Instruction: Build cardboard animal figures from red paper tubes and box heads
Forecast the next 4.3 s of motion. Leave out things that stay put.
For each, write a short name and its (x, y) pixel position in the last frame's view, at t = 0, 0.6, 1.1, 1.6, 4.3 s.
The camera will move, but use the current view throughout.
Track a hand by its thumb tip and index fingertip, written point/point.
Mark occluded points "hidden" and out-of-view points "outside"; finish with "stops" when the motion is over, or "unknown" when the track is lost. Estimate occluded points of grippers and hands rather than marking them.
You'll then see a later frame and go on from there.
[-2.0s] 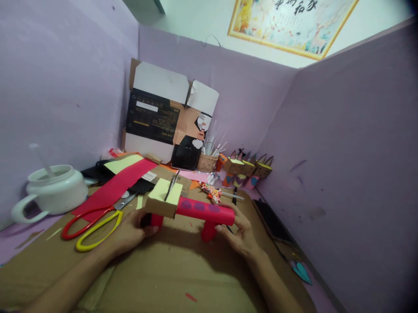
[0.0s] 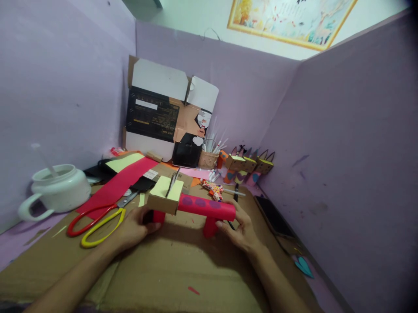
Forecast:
red tube animal figure with cardboard box head: (191, 204) (191, 205) (190, 205) (190, 206) (188, 195)
right hand: (217, 221)/(216, 214) (218, 224)/(217, 211) (216, 220)/(216, 211) (217, 221)/(216, 213) (212, 211)/(212, 190)

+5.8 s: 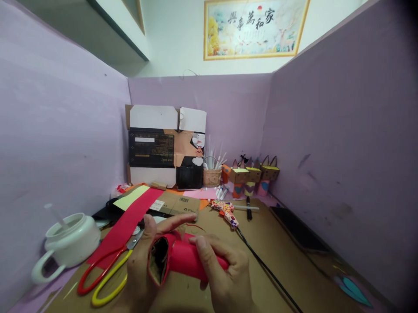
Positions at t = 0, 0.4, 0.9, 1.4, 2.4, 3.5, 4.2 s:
red tube animal figure with cardboard box head: (175, 252) (178, 256) (204, 224) (196, 218) (199, 240) (203, 238) (189, 242)
left hand: (154, 213)/(190, 217) (154, 214)/(192, 218) (158, 243)/(157, 235) (240, 254)/(231, 231) (240, 267)/(238, 252) (166, 266)/(171, 250) (194, 263)/(188, 251)
right hand: (197, 237)/(181, 246) (197, 241)/(180, 251) (248, 214)/(238, 220) (236, 224)/(227, 235) (232, 263)/(224, 249) (230, 265)/(228, 250) (194, 274)/(197, 248)

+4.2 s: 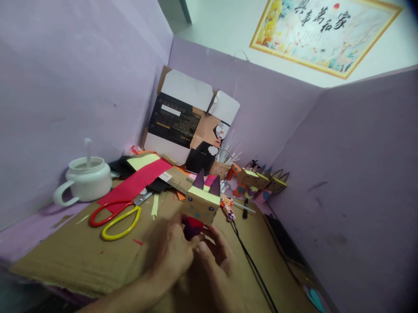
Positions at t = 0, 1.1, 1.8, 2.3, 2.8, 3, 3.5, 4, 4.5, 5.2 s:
red tube animal figure with cardboard box head: (198, 216) (214, 209) (210, 205) (211, 207) (215, 210) (214, 210) (213, 209) (211, 209) (213, 209) (208, 209)
left hand: (198, 234)/(193, 223) (188, 213)/(188, 201) (188, 220)/(187, 209) (184, 222)/(184, 213) (181, 221)/(188, 211) (181, 221)/(188, 210) (169, 214)/(175, 198) (163, 220)/(180, 205) (173, 217)/(179, 212) (180, 216)/(184, 203)

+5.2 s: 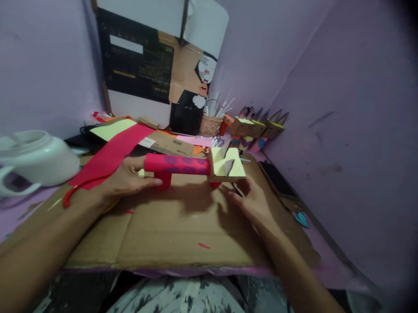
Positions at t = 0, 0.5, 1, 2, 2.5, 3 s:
right hand: (227, 192)/(228, 179) (213, 190)/(213, 180) (213, 189)/(213, 181) (213, 189)/(212, 182) stops

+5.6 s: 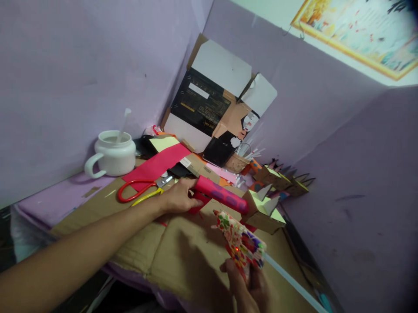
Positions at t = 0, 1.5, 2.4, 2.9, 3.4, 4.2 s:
colorful patterned hot glue gun: (240, 241) (222, 218) (233, 226) stops
right hand: (228, 252)/(228, 252) (210, 229)/(216, 218) (219, 236)/(226, 230) (221, 237)/(225, 234) (222, 235)/(227, 229) (220, 237)/(225, 233)

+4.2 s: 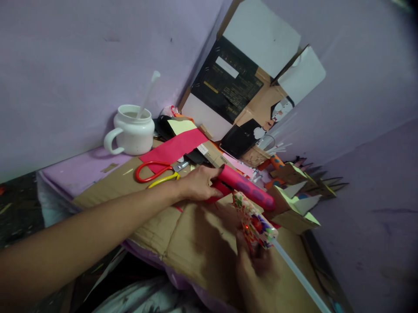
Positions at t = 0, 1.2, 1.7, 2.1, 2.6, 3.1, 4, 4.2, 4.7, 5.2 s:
red tube animal figure with cardboard box head: (264, 200) (263, 200) (261, 196) (258, 192) (248, 190) (258, 193) (256, 197) (257, 193) (260, 195) (264, 202)
colorful patterned hot glue gun: (254, 223) (245, 214) (286, 214) (315, 213) (277, 190) hidden hidden hidden hidden hidden
left hand: (222, 195)/(228, 184) (221, 195)/(227, 185) (222, 195)/(228, 182) (227, 189)/(226, 179) (223, 187)/(218, 177) (227, 191)/(226, 181) (225, 194)/(226, 181) (225, 193)/(224, 171) (217, 198)/(222, 183) (215, 201)/(221, 192)
right hand: (238, 231)/(243, 227) (232, 224)/(234, 216) unknown

